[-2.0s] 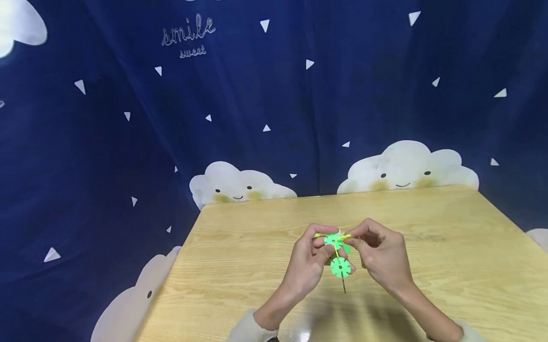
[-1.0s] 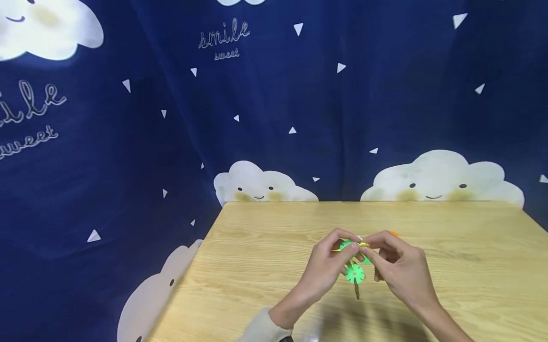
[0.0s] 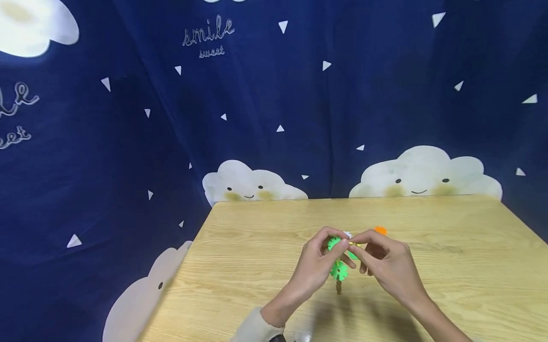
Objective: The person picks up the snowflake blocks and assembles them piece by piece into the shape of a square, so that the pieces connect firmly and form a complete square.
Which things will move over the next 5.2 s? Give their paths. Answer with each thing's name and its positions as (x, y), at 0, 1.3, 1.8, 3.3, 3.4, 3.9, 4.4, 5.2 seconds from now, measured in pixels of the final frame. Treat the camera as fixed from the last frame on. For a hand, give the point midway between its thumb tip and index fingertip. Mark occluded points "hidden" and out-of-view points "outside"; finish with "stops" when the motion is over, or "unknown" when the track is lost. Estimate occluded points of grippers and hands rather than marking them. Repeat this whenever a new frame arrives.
snowflake block assembly: (339, 258) (333, 254) (328, 253) (329, 254) (329, 254) (327, 254) (329, 255) (332, 255)
green snowflake block: (356, 255) (356, 255) (356, 255) (353, 254) (352, 253) (356, 253) (353, 246) (356, 235)
left hand: (351, 241) (344, 236) (337, 234) (340, 235) (340, 235) (338, 235) (340, 235) (343, 235)
right hand: (351, 246) (364, 239) (365, 241) (354, 254) (354, 252) (357, 246) (356, 240) (362, 230)

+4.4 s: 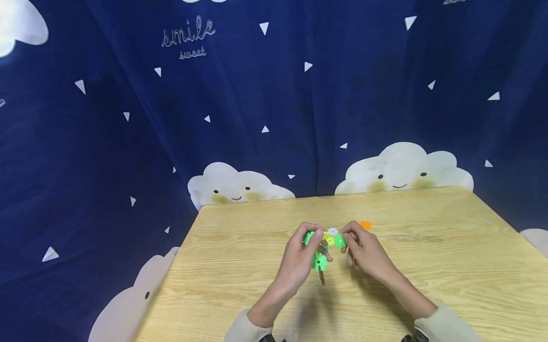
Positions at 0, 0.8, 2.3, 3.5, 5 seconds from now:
green snowflake block: (340, 241) (341, 231) (336, 237) (334, 244) (324, 244)
left hand: (327, 231) (330, 232) (333, 236) (340, 244) (330, 243)
right hand: (343, 236) (348, 226) (343, 235) (337, 238) (360, 231)

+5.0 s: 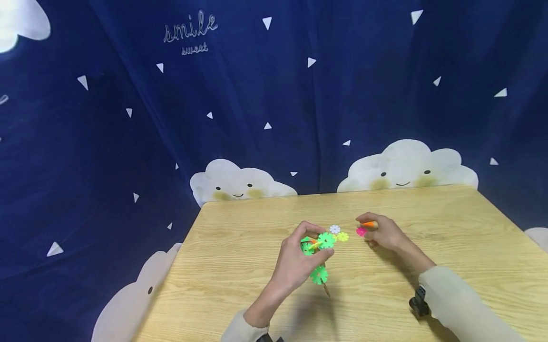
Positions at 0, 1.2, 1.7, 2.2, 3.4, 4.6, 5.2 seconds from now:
snowflake block assembly: (316, 255) (319, 256) (320, 256) (321, 255) (325, 256) (330, 261) (324, 264)
pink snowflake block: (361, 232) (372, 241) (359, 238) (353, 233) (349, 236) (343, 238) (334, 236)
left hand: (332, 241) (337, 243) (338, 243) (339, 243) (344, 245) (343, 239) (337, 237)
right hand: (363, 228) (369, 242) (359, 238) (354, 231) (351, 235) (345, 238) (356, 213)

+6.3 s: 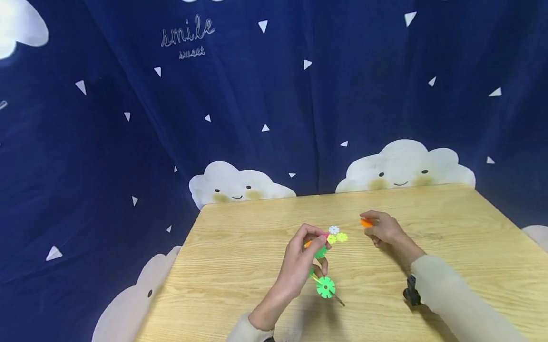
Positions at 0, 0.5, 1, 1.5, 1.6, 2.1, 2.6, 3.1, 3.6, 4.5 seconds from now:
snowflake block assembly: (319, 265) (320, 266) (320, 265) (323, 266) (323, 266) (323, 266) (324, 269) (325, 268) (323, 268) (329, 272)
green snowflake block: (320, 251) (322, 252) (322, 252) (325, 252) (325, 252) (325, 253) (328, 255) (328, 253) (326, 254) (329, 263)
pink snowflake block: (325, 236) (326, 236) (327, 237) (330, 237) (330, 237) (330, 237) (334, 239) (334, 239) (332, 240) (330, 249)
orange snowflake block: (366, 223) (365, 226) (370, 230) (359, 240) (355, 239) (346, 231) (342, 232) (341, 230) (336, 232) (332, 239)
right hand: (365, 223) (367, 227) (369, 232) (358, 238) (354, 238) (349, 227) (346, 228) (343, 226) (339, 229) (333, 234)

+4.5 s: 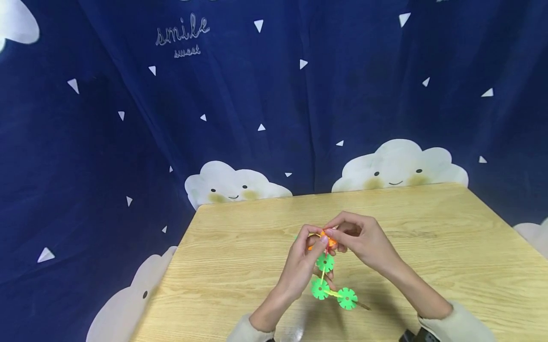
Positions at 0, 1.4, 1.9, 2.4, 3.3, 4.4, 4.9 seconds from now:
snowflake block assembly: (325, 271) (310, 266) (308, 266) stops
green snowflake block: (325, 262) (309, 257) (306, 255) (306, 255) (308, 255) (308, 252) (308, 250)
pink snowflake block: (326, 248) (307, 243) (305, 242) (304, 241) stops
orange snowflake block: (328, 238) (310, 231) (308, 231) (308, 230) stops
yellow snowflake block: (337, 236) (337, 236) (337, 236) (337, 236) (347, 246) (325, 226) (317, 228)
left hand: (331, 236) (312, 225) (311, 225) (311, 224) (313, 224) (313, 220) (313, 219)
right hand: (329, 233) (342, 223) (340, 232) (339, 237) (346, 247) (333, 224) (328, 227)

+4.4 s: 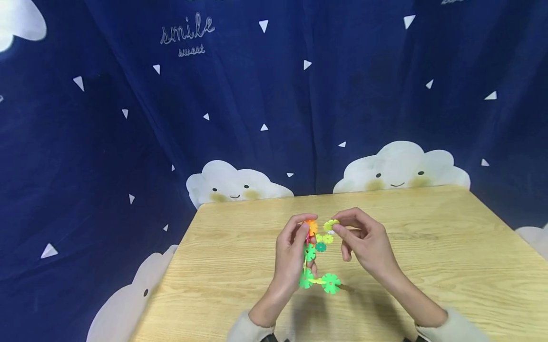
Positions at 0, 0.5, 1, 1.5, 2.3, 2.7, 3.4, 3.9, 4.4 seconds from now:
snowflake block assembly: (311, 263) (312, 262) (312, 263) (314, 265) stops
green snowflake block: (310, 253) (311, 251) (312, 252) (313, 254) (316, 260) (318, 264) (315, 261) stops
orange snowflake block: (312, 227) (312, 226) (312, 228) (314, 230) (310, 235) (306, 239) (302, 238) stops
yellow snowflake block: (330, 225) (325, 227) (323, 228) (322, 232) (318, 232) (312, 230) stops
right hand: (335, 225) (331, 228) (328, 231) (336, 233) (324, 236) (321, 237) (330, 216) (332, 228) (328, 239)

